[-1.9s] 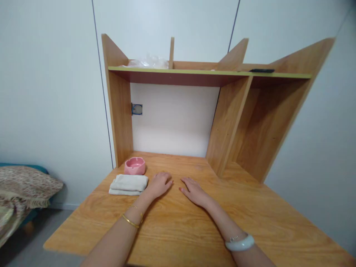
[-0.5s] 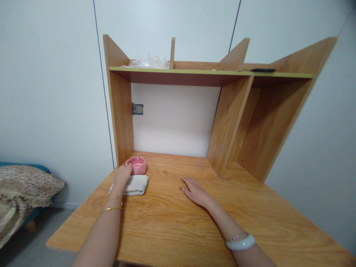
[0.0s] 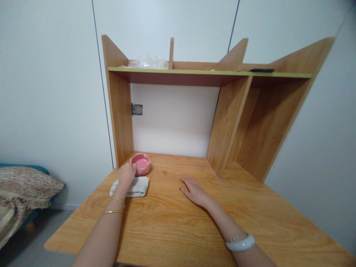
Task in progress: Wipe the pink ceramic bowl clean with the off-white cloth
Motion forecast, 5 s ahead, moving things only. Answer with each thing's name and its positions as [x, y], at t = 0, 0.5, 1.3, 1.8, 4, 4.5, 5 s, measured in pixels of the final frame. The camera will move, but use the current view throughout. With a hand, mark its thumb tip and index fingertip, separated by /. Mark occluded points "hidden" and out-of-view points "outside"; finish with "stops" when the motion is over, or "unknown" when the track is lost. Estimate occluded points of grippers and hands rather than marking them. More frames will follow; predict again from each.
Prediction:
pink ceramic bowl: [141, 164] [167, 171] [174, 174] [176, 174] [175, 174] [173, 182] [174, 174]
off-white cloth: [133, 187] [133, 187] [133, 187] [133, 187] hidden [160, 153] [194, 168]
left hand: [133, 165]/[131, 169] [157, 170]/[158, 172] [164, 173]/[164, 167] [168, 174]/[168, 167] [170, 174]/[169, 164] [170, 173]/[170, 170] [170, 173]/[170, 166]
right hand: [181, 189]/[181, 181] [179, 187]/[182, 179] [179, 178]/[178, 173] [182, 177]/[180, 172] unknown

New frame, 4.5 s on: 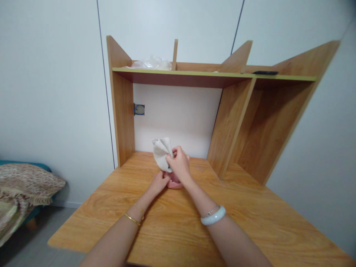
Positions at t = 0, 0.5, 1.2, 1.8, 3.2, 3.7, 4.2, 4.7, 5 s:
pink ceramic bowl: [175, 182] [176, 175] [175, 175] [173, 175] [178, 176] [180, 179] [180, 178] [185, 168] [183, 169]
off-white cloth: [163, 154] [196, 169] [193, 178] [196, 177] [188, 184] [189, 183] [189, 184] stops
left hand: [171, 174]/[171, 170] [171, 173]/[171, 167] [170, 173]/[170, 167] [168, 170]/[167, 163] [179, 178]/[176, 165] [181, 182]/[181, 167] [183, 179]/[178, 163] [188, 186]/[174, 161] [186, 184]/[177, 170]
right hand: [169, 155]/[171, 153] [202, 169]/[203, 167] [197, 172]/[196, 175] [204, 165]/[203, 164] [181, 177]/[192, 168] [188, 174]/[192, 158] [188, 176]/[190, 160] [190, 170]/[197, 160] [186, 170]/[194, 162]

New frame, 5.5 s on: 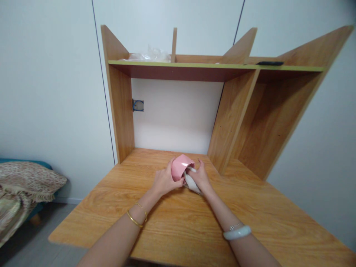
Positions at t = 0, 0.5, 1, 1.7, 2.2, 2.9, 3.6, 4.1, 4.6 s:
pink ceramic bowl: [182, 168] [181, 175] [179, 173] [184, 164] [183, 168] [182, 175] [181, 172] [182, 176] [181, 178]
off-white cloth: [191, 182] [191, 183] [191, 183] [191, 187] stops
left hand: [184, 180]/[173, 161] [182, 182]/[175, 163] [178, 172]/[172, 155] [187, 180]/[178, 166] [185, 182]/[177, 164] [184, 185]/[177, 164] [183, 179]/[175, 164] [183, 181]/[177, 165] [181, 184]/[177, 167]
right hand: [185, 169]/[197, 159] [189, 172]/[196, 156] [188, 171]/[193, 157] [186, 167]/[192, 160] [188, 169]/[199, 158] [188, 172]/[198, 156] [183, 179]/[192, 167] [186, 175]/[195, 161] [190, 174]/[193, 154]

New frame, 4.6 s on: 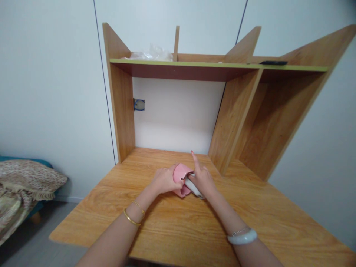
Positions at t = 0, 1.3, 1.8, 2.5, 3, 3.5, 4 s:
pink ceramic bowl: [182, 178] [186, 164] [186, 167] [184, 169] [186, 173] [185, 171] [187, 174]
left hand: [182, 184]/[179, 167] [188, 179]/[179, 162] [187, 181]/[181, 164] [186, 182]/[179, 167] [188, 185]/[182, 170] [187, 184]/[181, 170] [191, 188]/[183, 172]
right hand: [191, 174]/[194, 154] [187, 168]/[191, 161] unknown

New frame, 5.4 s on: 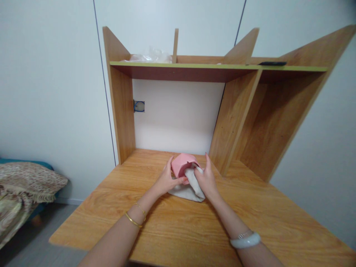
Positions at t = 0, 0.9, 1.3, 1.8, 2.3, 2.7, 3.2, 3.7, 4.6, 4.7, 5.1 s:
pink ceramic bowl: [184, 166] [187, 167] [184, 171] [181, 178] [185, 167] [188, 163] [185, 168] [181, 177] [187, 163] [187, 163] [184, 167]
off-white cloth: [191, 189] [191, 192] [190, 194] [189, 196] [187, 192] [189, 192] [188, 195] [187, 198] [185, 193] [185, 194] [184, 197]
left hand: [186, 180]/[174, 157] [189, 182]/[181, 166] [186, 181]/[179, 167] [185, 180]/[179, 169] [176, 164]/[174, 156] [192, 182]/[183, 165] [187, 182]/[178, 164] [181, 183]/[178, 167] [187, 178]/[177, 158] [190, 182]/[181, 163] [186, 180]/[175, 167]

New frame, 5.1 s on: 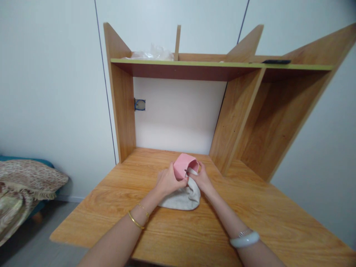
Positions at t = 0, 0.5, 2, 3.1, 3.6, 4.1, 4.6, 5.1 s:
pink ceramic bowl: [185, 166] [184, 177] [186, 167] [180, 174] [172, 165] [167, 161] [178, 164] [183, 164]
off-white cloth: [185, 197] [185, 201] [178, 205] [187, 201] [186, 198] [183, 200] stops
left hand: [186, 179]/[176, 166] [186, 184]/[180, 166] [186, 180]/[179, 168] [181, 173]/[178, 168] [165, 161]/[168, 167] [158, 158]/[164, 161] [170, 162]/[174, 167] [180, 167]/[177, 163]
right hand: [187, 171]/[197, 161] [190, 172]/[197, 157] [184, 172]/[188, 164] [192, 168]/[200, 154] [189, 170]/[193, 161] [182, 172]/[182, 166] [190, 163]/[187, 163] [191, 169]/[188, 163]

